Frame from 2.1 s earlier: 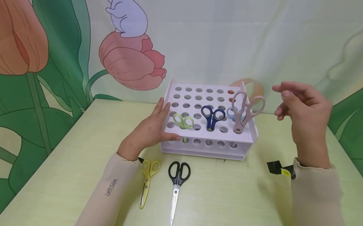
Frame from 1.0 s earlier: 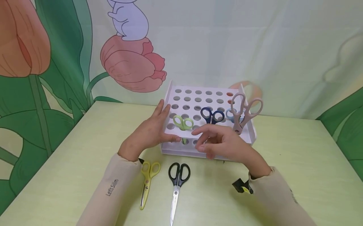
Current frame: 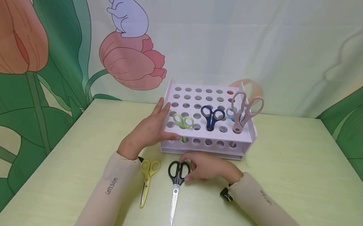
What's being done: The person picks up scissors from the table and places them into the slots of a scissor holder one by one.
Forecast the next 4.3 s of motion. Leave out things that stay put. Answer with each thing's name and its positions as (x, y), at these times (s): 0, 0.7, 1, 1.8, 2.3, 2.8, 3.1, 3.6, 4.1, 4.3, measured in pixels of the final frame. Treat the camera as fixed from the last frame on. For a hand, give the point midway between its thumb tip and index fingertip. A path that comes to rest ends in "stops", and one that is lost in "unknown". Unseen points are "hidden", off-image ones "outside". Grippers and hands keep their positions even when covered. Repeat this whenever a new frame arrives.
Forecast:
black-handled scissors: (178, 183) (177, 186) (178, 181) (185, 162) (212, 130) (229, 93) (221, 93) (213, 105) (212, 108) (211, 108)
right hand: (182, 167) (184, 172) (183, 168) (186, 141) (222, 116) (253, 85) (235, 87) (219, 96) (217, 99) (218, 100)

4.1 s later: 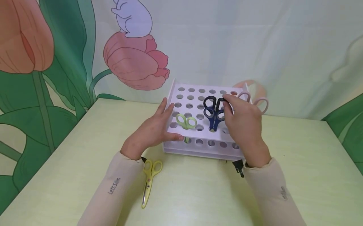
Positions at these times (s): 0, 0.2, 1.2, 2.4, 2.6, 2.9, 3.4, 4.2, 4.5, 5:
yellow craft scissors: (149, 180) (149, 180) (149, 180) (149, 180) (149, 180) (151, 187) (155, 185) stops
right hand: (221, 100) (222, 101) (201, 130) (159, 166) (161, 170) (163, 172) (167, 170) (173, 166) (197, 154) (247, 135)

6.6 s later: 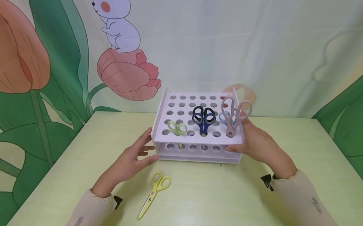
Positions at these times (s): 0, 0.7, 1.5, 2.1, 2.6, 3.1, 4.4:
yellow craft scissors: (154, 193) (154, 193) (155, 193) (164, 187) (165, 181) (174, 172) (172, 106)
left hand: (158, 140) (159, 159) (157, 176) (156, 177) (157, 171) (168, 162) (159, 96)

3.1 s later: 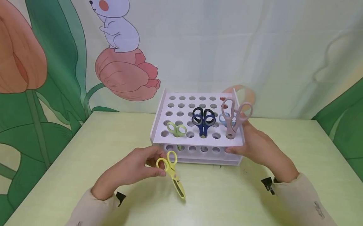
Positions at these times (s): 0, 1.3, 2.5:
yellow craft scissors: (173, 175) (171, 107) (178, 123)
left hand: (167, 164) (159, 96) (174, 119)

